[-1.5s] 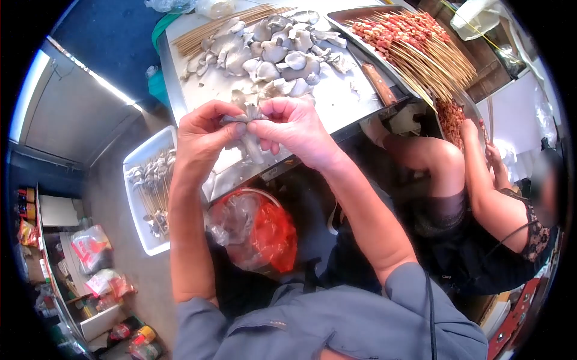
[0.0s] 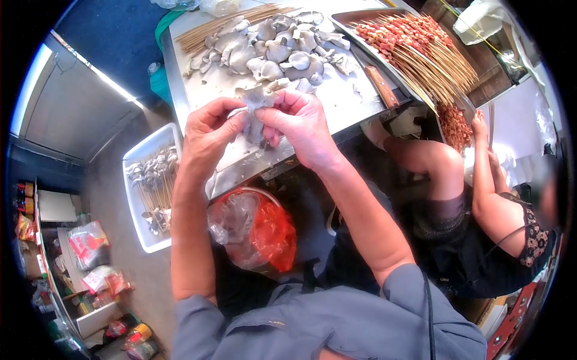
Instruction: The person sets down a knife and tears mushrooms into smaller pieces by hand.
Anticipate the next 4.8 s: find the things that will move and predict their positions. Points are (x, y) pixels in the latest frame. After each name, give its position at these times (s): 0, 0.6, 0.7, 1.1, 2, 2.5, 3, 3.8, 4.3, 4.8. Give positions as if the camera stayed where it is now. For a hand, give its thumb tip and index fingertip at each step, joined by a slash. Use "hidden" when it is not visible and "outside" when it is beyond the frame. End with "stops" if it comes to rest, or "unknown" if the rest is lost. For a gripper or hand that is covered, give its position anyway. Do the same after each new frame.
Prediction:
grey oyster mushroom: (253, 112) (258, 113) (271, 104) (278, 101) hidden hidden hidden hidden hidden hidden
small heap of mushroom strips: hidden hidden (254, 114) (254, 114) (274, 104) (243, 104) (262, 115) stops
small pale oyster mushroom: hidden hidden hidden hidden hidden hidden (295, 89) (263, 82) (264, 101) (255, 103)
left hand: (246, 116)/(247, 109) (245, 115)/(245, 110) (231, 107)/(232, 102) (229, 98)/(225, 89) (260, 122)/(255, 93) (235, 104)/(222, 83) (229, 103)/(217, 85) (262, 98)/(259, 88) (254, 106)/(259, 97) (257, 113)/(256, 85)
right hand: (258, 111)/(260, 110) (265, 110)/(264, 107) (274, 100)/(275, 96) (279, 95)/(281, 81) (306, 99)/(311, 91) (260, 114)/(258, 97) (301, 85)/(308, 86) (276, 95)/(282, 96) (273, 99)/(272, 98) (272, 102)/(276, 90)

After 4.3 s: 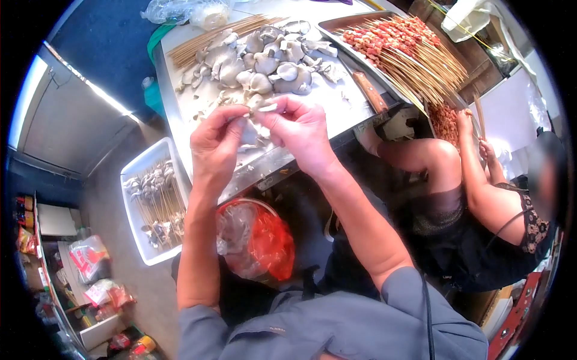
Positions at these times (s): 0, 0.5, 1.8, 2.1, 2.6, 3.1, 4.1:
small grey oyster mushroom: hidden hidden (288, 70) (292, 74) (280, 82) hidden hidden
large grey oyster mushroom: hidden hidden hidden hidden (304, 75) (304, 75) (303, 97)
left hand: (243, 120)/(247, 111) (247, 126)/(245, 100) (285, 74)/(288, 62) (285, 75)/(288, 70) (283, 91)/(284, 92) (281, 83)/(283, 71) (298, 82)/(301, 75)
right hand: (260, 113)/(260, 112) (260, 115)/(264, 104) (306, 96)/(307, 90) (307, 91)/(307, 89) (297, 93)/(293, 94) (311, 102)/(309, 94) (328, 91)/(324, 93)

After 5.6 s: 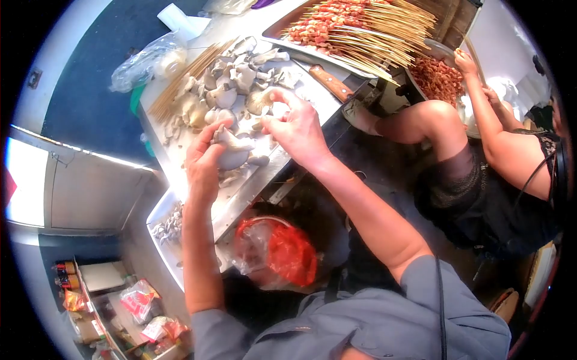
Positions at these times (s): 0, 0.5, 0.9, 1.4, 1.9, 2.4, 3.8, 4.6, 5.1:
large grey oyster mushroom: (232, 149) (239, 148) (239, 152) (220, 158) (239, 148) (236, 154) (239, 149) (230, 144) hidden
left hand: (223, 139)/(228, 122) (234, 141)/(235, 129) (231, 142)/(233, 135) (216, 141)/(215, 130) (230, 143)/(228, 129) (229, 145)/(230, 139) (233, 150)/(231, 141) (215, 139)/(216, 128) (261, 92)/(263, 85)
right hand: (264, 118)/(268, 100) (242, 141)/(242, 137) (247, 144)/(245, 140) (253, 124)/(256, 111) (241, 141)/(243, 143) (241, 147)/(241, 145) (238, 147)/(243, 142) (265, 123)/(268, 120) (282, 108)/(284, 96)

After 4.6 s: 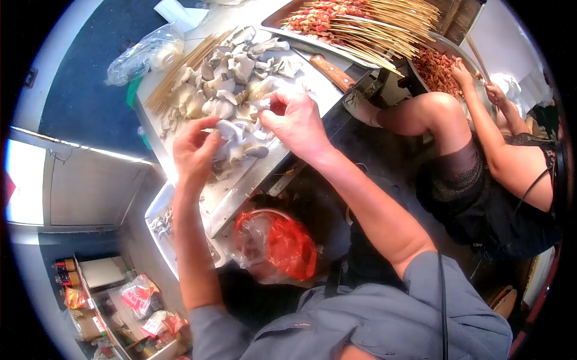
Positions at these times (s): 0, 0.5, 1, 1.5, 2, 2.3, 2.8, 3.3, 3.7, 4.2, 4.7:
fan-shaped oyster mushroom: (259, 89) (263, 86) (250, 73) (246, 94) (238, 114) (236, 118) (205, 123) (237, 132) (242, 139) (227, 127) (241, 130)
left hand: (212, 130)/(213, 119) (260, 81)/(262, 74) (250, 68)/(248, 66) (226, 102)/(230, 98) (236, 126)/(236, 110) (234, 133)/(234, 120) (198, 121)/(207, 114) (229, 128)/(232, 125) (223, 125)/(229, 125) (218, 129)/(221, 120) (230, 134)/(231, 128)
right hand: (264, 112)/(267, 110) (282, 97)/(284, 85) (284, 97)/(284, 86) (259, 107)/(262, 99) (253, 126)/(256, 120) (251, 131)/(252, 123) (256, 112)/(258, 113) (243, 127)/(243, 121) (246, 124)/(246, 126) (263, 104)/(270, 88) (241, 135)/(242, 134)

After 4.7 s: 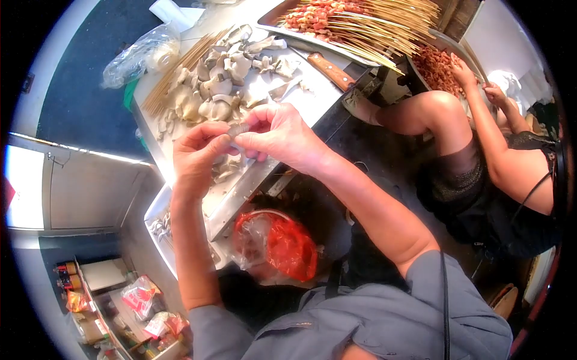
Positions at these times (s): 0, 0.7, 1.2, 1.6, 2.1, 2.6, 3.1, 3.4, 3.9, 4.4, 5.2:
fan-shaped oyster mushroom: (237, 133) (221, 110) hidden hidden hidden hidden hidden hidden hidden hidden hidden
grey oyster mushroom cap: (215, 110) (213, 107) (213, 106) (215, 105) (238, 114) (240, 131) (215, 114) hidden hidden hidden hidden
slender oyster mushroom piece: hidden hidden hidden hidden hidden hidden hidden hidden (290, 65) (265, 68) (258, 104)
left hand: (227, 137)/(227, 130) (203, 113)/(206, 101) (221, 116)/(213, 102) (222, 114)/(219, 104) (226, 115)/(231, 115) (228, 119)/(230, 126) (206, 103)/(212, 104) (232, 85)/(231, 78) (289, 65)/(298, 55) (261, 69)/(262, 65) (254, 99)/(254, 96)
right hand: (238, 138)/(239, 137) (262, 98)/(264, 95) (263, 101)/(264, 88) (255, 111)/(257, 103) (241, 123)/(241, 117) (237, 128)/(244, 132) (258, 97)/(262, 100) (261, 101)/(268, 87) (266, 95)/(264, 101) (284, 85)/(283, 87) (268, 101)/(268, 103)

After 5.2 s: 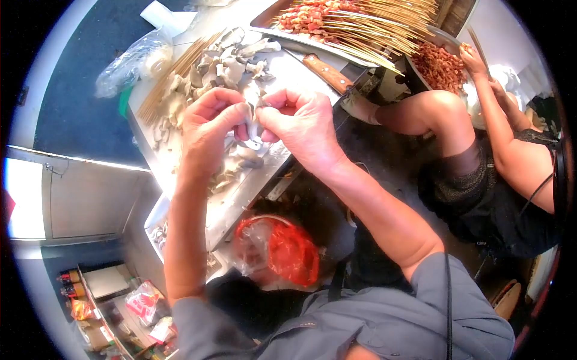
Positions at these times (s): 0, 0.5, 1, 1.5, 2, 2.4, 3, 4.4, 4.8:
pale oyster mushroom piece: hidden hidden (201, 116) (214, 123) (234, 130) (215, 133) hidden hidden hidden
small pale oyster mushroom piece: hidden hidden hidden hidden hidden hidden (210, 115) (225, 146) (223, 171)
left hand: (246, 108)/(247, 105) (191, 96)/(192, 89) (205, 118)/(199, 108) (204, 124)/(207, 117) (229, 136)/(229, 126) (205, 120)/(212, 113) (214, 119)/(209, 106) (222, 157)/(224, 153) (220, 180)/(222, 184)
right hand: (261, 110)/(262, 111) (270, 94)/(274, 81) (259, 108)/(257, 106) (247, 120)/(248, 119) (241, 134)/(241, 132) (253, 117)/(250, 117) (253, 117)/(254, 109) (231, 157)/(232, 155) (229, 181)/(231, 178)

